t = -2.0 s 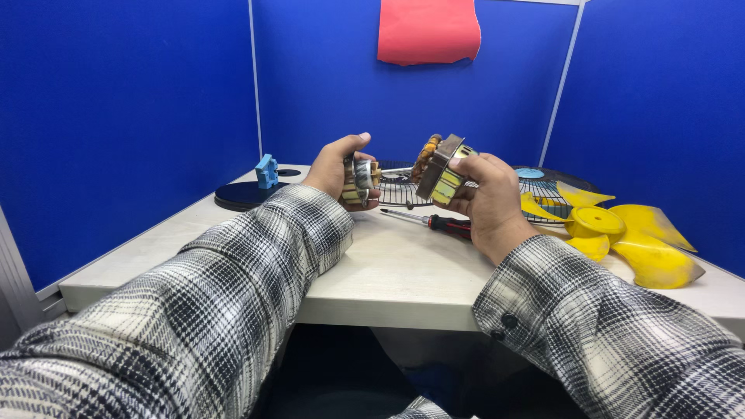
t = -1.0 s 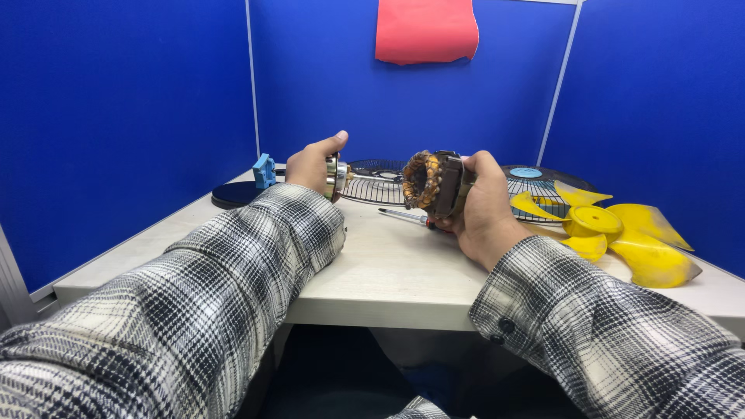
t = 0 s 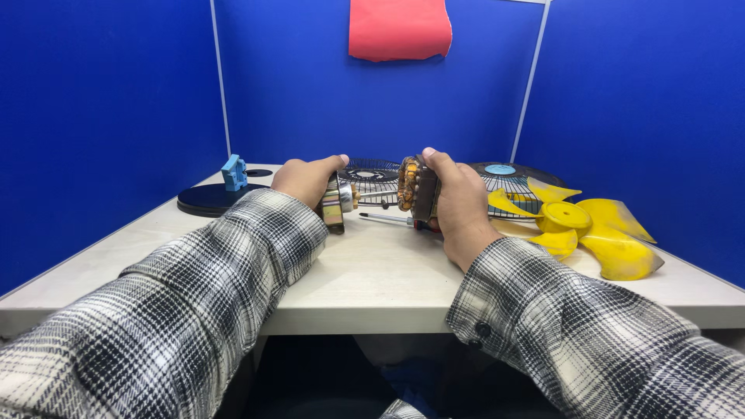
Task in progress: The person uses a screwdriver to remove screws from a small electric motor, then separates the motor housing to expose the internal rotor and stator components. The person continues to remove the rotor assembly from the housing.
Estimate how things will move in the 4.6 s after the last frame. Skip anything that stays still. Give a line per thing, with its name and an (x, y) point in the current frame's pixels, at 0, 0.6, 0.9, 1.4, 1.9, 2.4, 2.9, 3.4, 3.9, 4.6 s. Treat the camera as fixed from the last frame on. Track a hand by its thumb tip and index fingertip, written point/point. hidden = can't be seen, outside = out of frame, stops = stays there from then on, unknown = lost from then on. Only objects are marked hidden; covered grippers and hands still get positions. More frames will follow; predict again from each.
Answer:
copper-wound motor stator: (416, 187) (411, 194) (416, 181) (403, 175) (403, 176) (406, 169) (397, 164) (404, 163) (397, 163) (389, 155)
brass-colored motor housing half: (333, 205) (336, 205) (302, 183) stops
brass-colored motor housing half: (443, 196) (436, 196) (433, 196) (425, 197) (425, 188) (424, 197) (415, 184) (424, 168) (419, 173) (455, 160)
left hand: (343, 158)/(333, 187) (350, 147)/(330, 176) (406, 174)/(369, 118) (427, 207)/(404, 138) (427, 208)/(403, 140) (427, 180)/(404, 143) (421, 155)/(399, 149) (426, 155)/(404, 149) (415, 145)/(400, 141) (378, 110)/(385, 152)
right hand: (429, 150)/(425, 171) (419, 156)/(421, 178) (434, 143)/(425, 168) (424, 144)/(407, 160) (423, 142)/(392, 176) (428, 141)/(393, 178) (435, 135)/(410, 165) (448, 136)/(420, 164) (436, 134)/(413, 154) (499, 131)/(446, 150)

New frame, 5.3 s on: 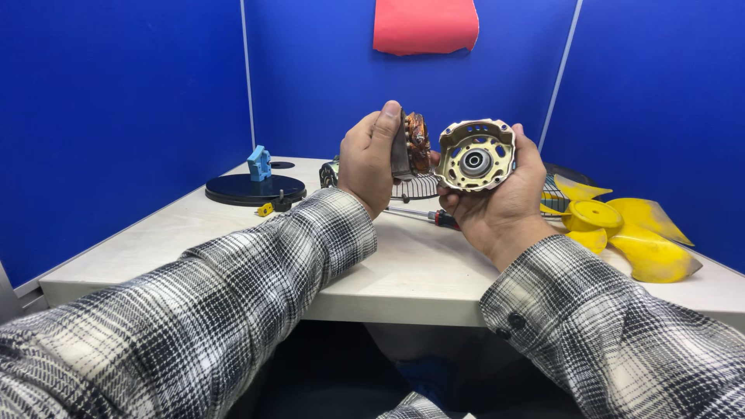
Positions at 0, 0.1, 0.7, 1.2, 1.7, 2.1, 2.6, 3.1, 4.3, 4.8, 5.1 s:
copper-wound motor stator: (410, 144) (405, 144) (394, 141) (394, 139) (405, 152) (412, 160) (413, 159) (432, 141) (475, 172) (460, 193) (459, 190)
brass-colored motor housing half: (329, 175) (329, 175) (329, 175) (329, 175) (329, 175) (329, 175) (329, 175) (329, 175) hidden hidden (368, 171)
brass-colored motor housing half: (476, 156) (474, 158) (436, 189) (410, 223) (418, 224) stops
left hand: (389, 104)/(409, 134) (380, 100)/(411, 129) (367, 93)/(403, 119) (365, 97)/(392, 127) (396, 109)/(401, 148) (418, 122)/(410, 152) (436, 143)/(396, 149) (425, 123)/(414, 120) (370, 167)/(344, 162) (365, 179)/(354, 141) (374, 200)/(349, 153)
right hand: (520, 124)/(456, 134) (518, 124)/(454, 135) (424, 168)/(432, 173) (389, 218)/(414, 206) (427, 179)/(433, 170) (427, 174)/(426, 175) (408, 199)/(406, 183) (440, 161)/(434, 161) (462, 193)/(491, 162) (466, 212)/(472, 179) (461, 209)/(472, 172)

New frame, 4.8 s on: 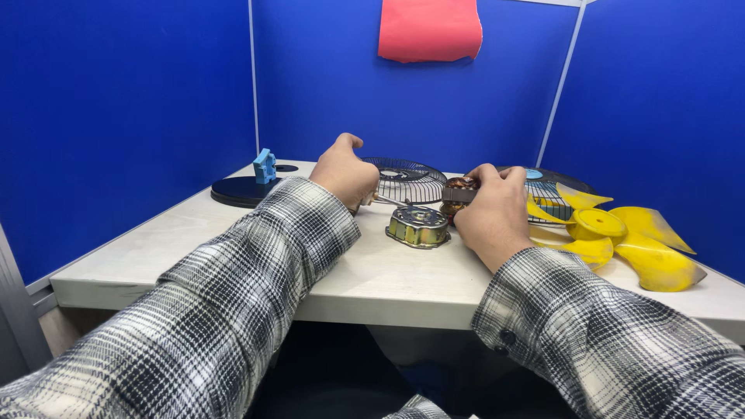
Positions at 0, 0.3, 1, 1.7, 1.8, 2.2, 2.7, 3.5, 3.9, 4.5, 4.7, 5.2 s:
brass-colored motor housing half: hidden (367, 176) (397, 172) (399, 175) (399, 173) (396, 170) (391, 165) (387, 165) (384, 164) (383, 161) stops
silver rotor with shaft: hidden hidden (404, 177) (403, 185) (403, 185) (401, 185) (397, 180) (391, 176) (388, 174) (387, 172) stops
small brown star-shaped washer: hidden hidden (415, 177) (408, 189) (409, 188) (415, 187) (421, 184) (400, 177) (399, 173) stops
left hand: (364, 183)/(354, 145) (373, 204)/(348, 156) (401, 154)/(407, 157) (397, 168)/(400, 155) (395, 167)/(399, 156) (396, 164)/(398, 154) (386, 160)/(390, 154) (378, 156)/(385, 153) (374, 153)/(383, 151) (372, 151)/(381, 149) stops
right hand: (466, 216)/(471, 182) (461, 212)/(472, 176) (411, 190)/(427, 166) (406, 201)/(419, 184) (409, 194)/(418, 186) (417, 190)/(425, 188) (421, 187)/(425, 185) (397, 187)/(419, 186) (395, 180)/(416, 157) (401, 180)/(418, 190) (405, 169)/(424, 166) (411, 161)/(429, 173)

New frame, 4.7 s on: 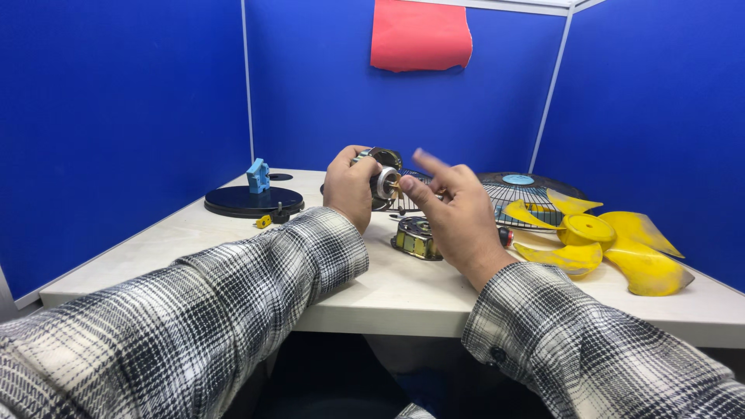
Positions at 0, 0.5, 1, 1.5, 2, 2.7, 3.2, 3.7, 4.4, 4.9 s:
brass-colored motor housing half: (382, 171) (378, 168) (377, 168) (377, 168) (393, 172) (394, 166) (371, 154) (369, 154) (366, 152) (360, 160)
silver rotor with shaft: (387, 183) (384, 180) (382, 179) (383, 179) (396, 184) (406, 184) (387, 175) (385, 175) (385, 172) (370, 229)
small brown star-shaped washer: (398, 185) (402, 182) (397, 180) (398, 182) (410, 188) (405, 181) (401, 176) (401, 179) (405, 175) (399, 202)
left hand: (372, 161)/(381, 158) (370, 159)/(377, 156) (368, 158)/(375, 155) (368, 158)/(377, 155) (385, 159)/(393, 159) (407, 172)/(397, 152) (378, 150)/(369, 144) (375, 148)/(366, 142) (370, 146)/(362, 143) (350, 135)/(349, 144)
right hand: (403, 179)/(422, 176) (409, 171)/(427, 183) (422, 166)/(436, 215) (421, 166)/(434, 218) (393, 198)/(409, 180) (411, 188)/(421, 162) (422, 186)/(425, 184) (423, 182)/(429, 185) (429, 172)/(430, 187) (440, 195)/(424, 194)

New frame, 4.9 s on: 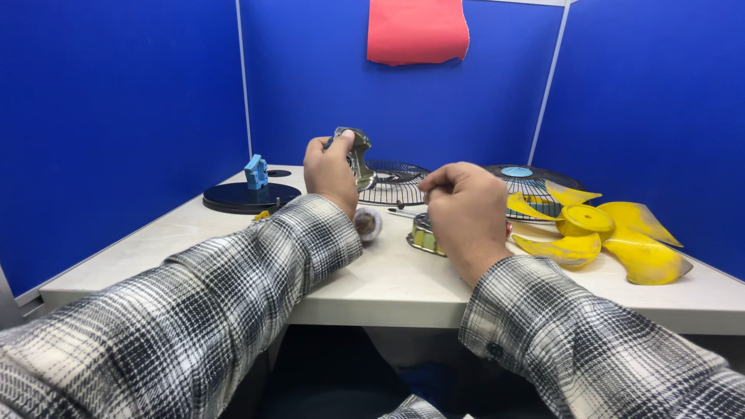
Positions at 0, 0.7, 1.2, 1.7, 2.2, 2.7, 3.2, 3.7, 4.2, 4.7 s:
brass-colored motor housing half: (355, 157) (367, 167) (368, 169) (374, 172) (379, 214) (381, 218) (376, 215) stops
silver rotor with shaft: (367, 225) (389, 230) (385, 227) (398, 205) (432, 183) (424, 187) (428, 179) (417, 171) stops
small brown star-shaped washer: (395, 197) (389, 235) (396, 216) (403, 198) (445, 180) (434, 181) (445, 177) (431, 167) (445, 169) (473, 162)
left hand: (346, 132)/(345, 142) (367, 155)/(358, 167) (362, 156)/(352, 168) (372, 159)/(354, 170) (368, 195)/(362, 201) (369, 204)/(353, 203) (444, 201)/(429, 169) (430, 185)/(421, 162) (436, 188)/(421, 164) (438, 185)/(417, 162)
right hand: (435, 189)/(420, 189) (402, 227)/(381, 209) (369, 253)/(373, 213) (413, 187)/(409, 190) (457, 168)/(451, 170) (448, 170)/(445, 174) (459, 169)/(456, 173) (438, 171)/(431, 178) (454, 172)/(448, 176) (478, 160)/(469, 175)

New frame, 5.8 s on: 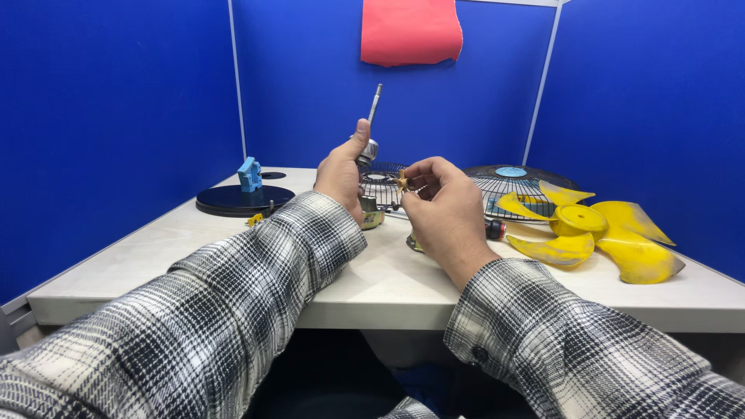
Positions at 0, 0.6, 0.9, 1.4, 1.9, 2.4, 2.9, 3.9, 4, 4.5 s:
silver rotor with shaft: (365, 151) (399, 156) (400, 157) (408, 169) (413, 173) (357, 152) (418, 166) (408, 176) stops
small brown star-shaped washer: (402, 183) (437, 158) (430, 158) (421, 170) (425, 177) (428, 181) (396, 218) stops
left hand: (358, 123)/(372, 146) (386, 134)/(398, 155) (387, 137)/(397, 157) (401, 142)/(407, 171) (411, 151)/(415, 157) (347, 120)/(359, 147) (416, 149)/(410, 157) (418, 144)/(410, 161) (419, 147)/(407, 166) (416, 143)/(416, 171)
right hand: (408, 193)/(408, 179) (438, 166)/(447, 156) (431, 168)/(443, 147) (421, 179)/(426, 163) (430, 172)/(431, 179) (430, 185)/(432, 183) (410, 178)/(427, 169) (404, 178)/(414, 210) (406, 178)/(410, 206) (409, 172)/(403, 198)

